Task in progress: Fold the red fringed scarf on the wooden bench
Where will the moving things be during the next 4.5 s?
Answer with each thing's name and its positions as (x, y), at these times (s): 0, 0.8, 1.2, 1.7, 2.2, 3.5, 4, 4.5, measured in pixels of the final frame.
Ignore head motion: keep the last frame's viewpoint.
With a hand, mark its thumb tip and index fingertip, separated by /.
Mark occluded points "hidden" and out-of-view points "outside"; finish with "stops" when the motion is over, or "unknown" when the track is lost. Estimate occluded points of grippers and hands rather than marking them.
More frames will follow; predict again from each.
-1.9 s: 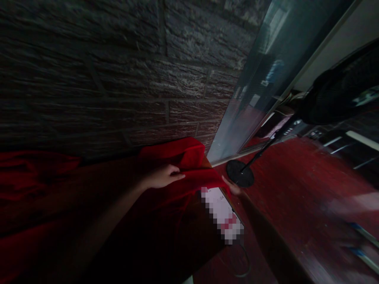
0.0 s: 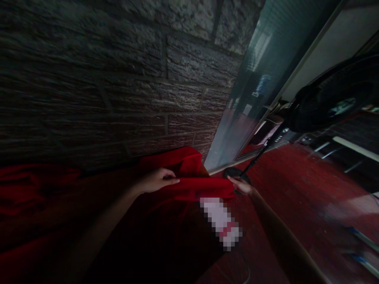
long red fringed scarf: (139, 213) (83, 242) outside outside outside outside outside outside
left hand: (180, 181)/(178, 184) (117, 213)/(123, 212) outside outside outside outside outside outside

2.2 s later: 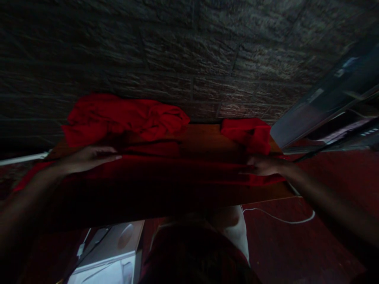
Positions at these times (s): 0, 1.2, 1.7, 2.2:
long red fringed scarf: (163, 171) (173, 170) stops
left hand: (122, 156)/(119, 157) (166, 158)/(165, 159) (157, 155)/(154, 158) (155, 155)/(151, 158)
right hand: (239, 173)/(252, 176) (269, 172)/(267, 172) (287, 162)/(287, 165) (289, 169)/(287, 170)

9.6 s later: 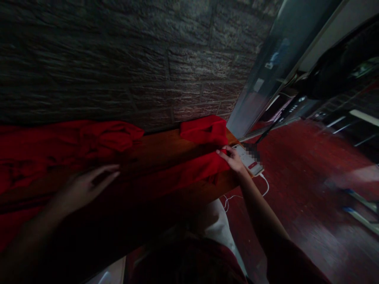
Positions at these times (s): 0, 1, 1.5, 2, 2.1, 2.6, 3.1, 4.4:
long red fringed scarf: (121, 193) (117, 196) (125, 200) (123, 201) (118, 200) (111, 198) (110, 194) (104, 196)
left hand: (112, 176)/(113, 170) (133, 194)/(133, 181) unknown
right hand: (217, 152)/(220, 154) (220, 163)/(227, 161) (221, 163)/(229, 162) (220, 156)/(221, 153) (220, 156)/(221, 155) (218, 156)/(221, 155) (217, 154)/(220, 155) (222, 165)/(211, 155)

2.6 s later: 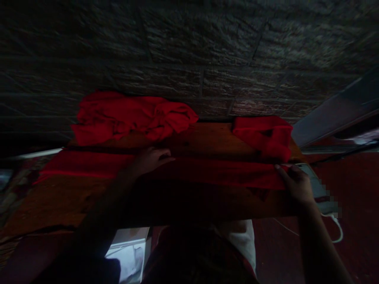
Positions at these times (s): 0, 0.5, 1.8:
left hand: (174, 158)/(169, 159) (176, 153)/(170, 156) (184, 167)/(196, 159)
right hand: (276, 168)/(277, 167) (274, 165)/(275, 167) (278, 181)/(268, 164)

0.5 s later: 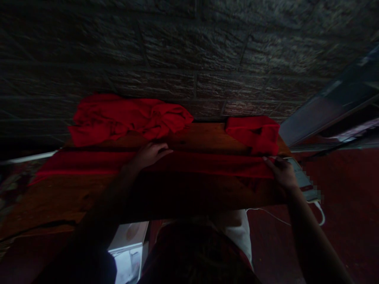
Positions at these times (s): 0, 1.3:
left hand: (172, 151)/(167, 154) (181, 164)/(192, 156)
right hand: (264, 159)/(265, 161) (268, 173)/(258, 158)

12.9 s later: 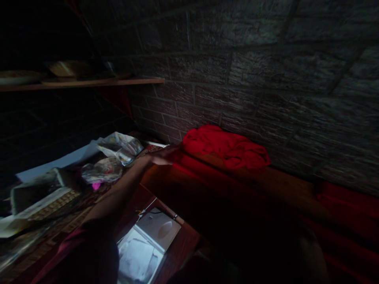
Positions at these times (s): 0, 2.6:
left hand: (172, 161)/(178, 149) (172, 150)/(168, 152)
right hand: (273, 221)/(274, 209) (284, 230)/(272, 211)

